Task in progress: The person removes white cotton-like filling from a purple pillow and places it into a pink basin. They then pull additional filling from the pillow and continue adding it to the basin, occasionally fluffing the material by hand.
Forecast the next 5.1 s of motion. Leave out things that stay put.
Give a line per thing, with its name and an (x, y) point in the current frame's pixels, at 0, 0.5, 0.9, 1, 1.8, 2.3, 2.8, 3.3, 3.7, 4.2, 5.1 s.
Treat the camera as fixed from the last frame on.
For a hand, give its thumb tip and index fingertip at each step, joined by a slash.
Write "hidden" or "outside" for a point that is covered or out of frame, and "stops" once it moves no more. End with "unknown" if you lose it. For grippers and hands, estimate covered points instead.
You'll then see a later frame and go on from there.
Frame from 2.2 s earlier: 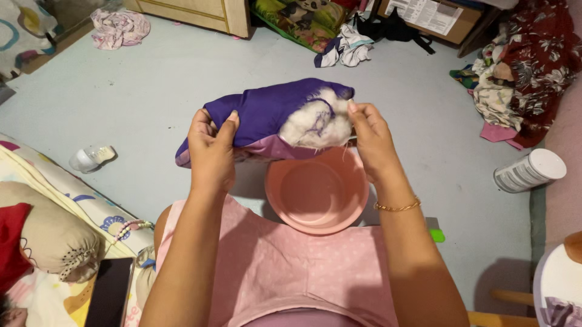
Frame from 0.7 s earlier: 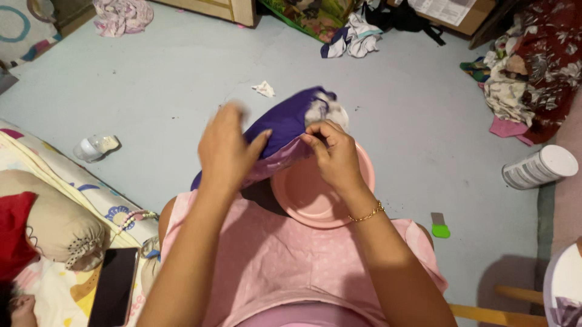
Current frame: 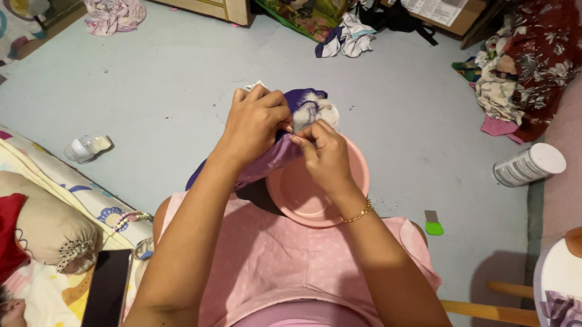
purple pillow with white flower print: (271, 150) (272, 156) (267, 168) (267, 169) (255, 162) (255, 147) (255, 141) (252, 144) (245, 146) (224, 163) (196, 139)
clump of white cotton filling: (315, 113) (309, 128) (303, 139) (302, 140) (283, 148) (288, 138) (304, 127) (317, 121) (334, 116) (440, 72) (359, 134)
left hand: (285, 121)/(285, 125) (287, 142)/(283, 138) (289, 141)/(282, 139) (286, 141)/(289, 130) (261, 142)/(272, 101) (270, 170)/(246, 118) (263, 171)/(242, 114) (250, 166)/(243, 125) (241, 167)/(234, 134) (227, 200)/(206, 141) (339, 148)/(336, 140)
right hand: (294, 138)/(301, 140) (325, 135)/(325, 128) (305, 150)/(309, 143) (306, 149)/(308, 143) (295, 157)/(286, 151) (299, 132)/(295, 127) (331, 108)/(329, 108) (366, 98)/(365, 95) (401, 87)/(400, 82) (499, 55)/(488, 56) (390, 100)/(394, 95)

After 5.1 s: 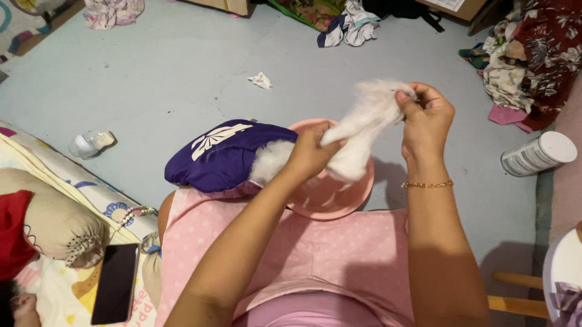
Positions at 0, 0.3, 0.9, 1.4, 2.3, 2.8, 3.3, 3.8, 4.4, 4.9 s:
clump of white cotton filling: (366, 127) (304, 159) (322, 129) (323, 135) (305, 132) (266, 140) (310, 146) (309, 144) (299, 154) (307, 142)
left hand: (345, 142)/(342, 133) (297, 148)/(298, 140) (295, 129)/(299, 124) (307, 137)/(304, 124) (260, 139)/(255, 127) (260, 129)/(253, 123) (310, 131)/(306, 131) (302, 127)/(299, 131) (294, 129)/(291, 126) (303, 133)/(286, 112)
right hand: (398, 91)/(402, 86) (443, 85)/(447, 87) (351, 124)/(352, 113) (357, 119)/(361, 117) (434, 117)/(437, 118) (413, 117)/(419, 114) (335, 138)/(333, 129) (336, 143)/(339, 124) (360, 135)/(361, 129) (331, 146)/(327, 144)

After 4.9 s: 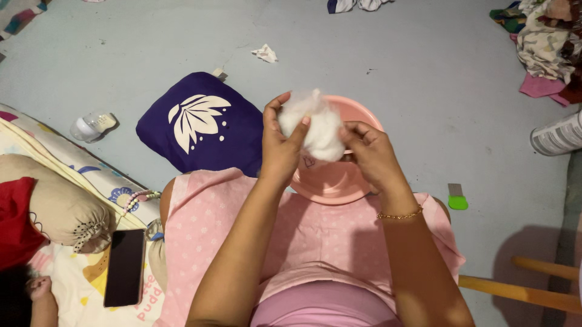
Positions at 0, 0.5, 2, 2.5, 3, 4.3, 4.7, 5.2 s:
clump of white cotton filling: (314, 127) (326, 129) (319, 119) (281, 94) (298, 92) (295, 94) (253, 91) (278, 92)
left hand: (309, 118)/(290, 94) (320, 135)/(318, 114) (319, 125)/(309, 111) (283, 97)/(268, 83) (303, 96)/(290, 78) (294, 97)/(279, 85) (253, 92)/(233, 74) (282, 97)/(264, 78)
right hand: (341, 132)/(336, 129) (357, 121)/(357, 123) (347, 126)/(346, 131) (461, 82)/(459, 92) (378, 120)/(379, 101) (400, 97)/(398, 97) (455, 97)/(455, 96) (378, 106)/(373, 101)

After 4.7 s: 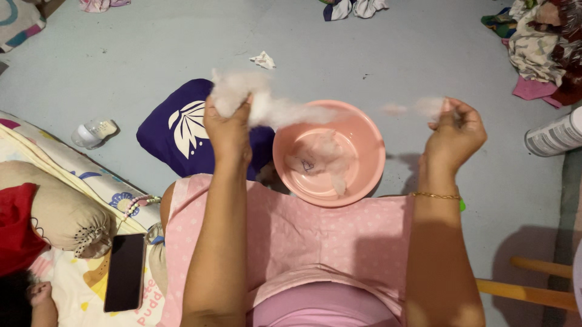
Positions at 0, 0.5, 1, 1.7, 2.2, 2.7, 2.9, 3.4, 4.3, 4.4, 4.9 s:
clump of white cotton filling: (251, 98) (276, 99) (280, 104) (285, 109) (319, 116) (264, 108) (278, 107) (303, 112) (306, 109) (315, 111) (307, 113)
left hand: (251, 99)/(231, 82) (279, 103)/(261, 86) (278, 106)/(261, 90) (290, 110)/(273, 94) (318, 121)/(307, 111) (272, 108)/(255, 91) (284, 106)/(271, 93) (301, 112)/(290, 96) (312, 108)/(298, 98) (320, 113)/(308, 103) (302, 110)/(292, 102)
right hand: (445, 102)/(445, 101) (372, 111)/(368, 106) (350, 127)/(351, 124) (353, 117)/(359, 102) (355, 106)/(357, 104) (406, 107)/(411, 101) (367, 121)/(378, 104) (340, 123)/(341, 118) (336, 124)/(341, 102) (329, 126)/(333, 111) (361, 111)/(362, 110)

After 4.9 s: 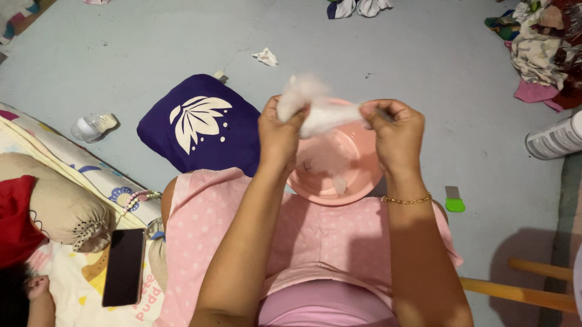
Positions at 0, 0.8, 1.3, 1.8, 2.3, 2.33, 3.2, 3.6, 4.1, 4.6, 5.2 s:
clump of white cotton filling: (311, 109) (315, 118) (327, 128) (293, 114) (331, 126) (331, 125) (274, 103) (291, 112) (318, 120) (317, 117) (325, 121)
left hand: (306, 105)/(296, 97) (321, 120)/(307, 103) (323, 129)/(323, 112) (299, 115)/(283, 102) (342, 137)/(328, 116) (341, 136)/(329, 119) (271, 94)/(267, 88) (289, 102)/(286, 99) (316, 110)/(311, 109) (316, 113)/(294, 89) (313, 111)/(310, 107)
right hand: (366, 107)/(367, 107) (348, 114)/(352, 96) (360, 109)/(361, 106) (381, 115)/(388, 101) (336, 127)/(339, 120) (339, 124)/(342, 118) (421, 96)/(423, 94) (374, 113)/(373, 105) (352, 113)/(350, 101) (365, 114)/(361, 106) (364, 117)/(363, 118)

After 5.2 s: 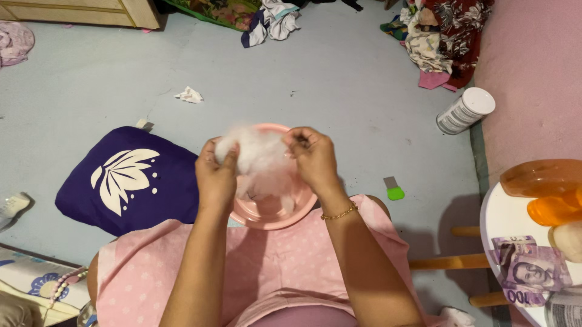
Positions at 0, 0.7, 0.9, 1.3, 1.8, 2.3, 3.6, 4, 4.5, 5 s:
clump of white cotton filling: (251, 150) (240, 145) (260, 145) (255, 147) (227, 144) (250, 145) (264, 151) (204, 150) (230, 145) (227, 146)
left hand: (236, 144)/(233, 140) (230, 142)/(225, 136) (253, 145)/(239, 133) (231, 147)/(228, 136) (223, 144)/(218, 137) (248, 146)/(241, 139) (262, 152)/(259, 147) (201, 140)/(198, 141) (249, 153)/(234, 136) (234, 153)/(225, 130)
right hand: (287, 139)/(287, 140) (283, 140)/(283, 126) (270, 147)/(273, 136) (308, 123)/(308, 122) (290, 136)/(294, 118) (265, 148)/(268, 145) (273, 150)/(273, 145) (314, 128)/(315, 125) (285, 142)/(292, 124) (293, 133)/(290, 129)

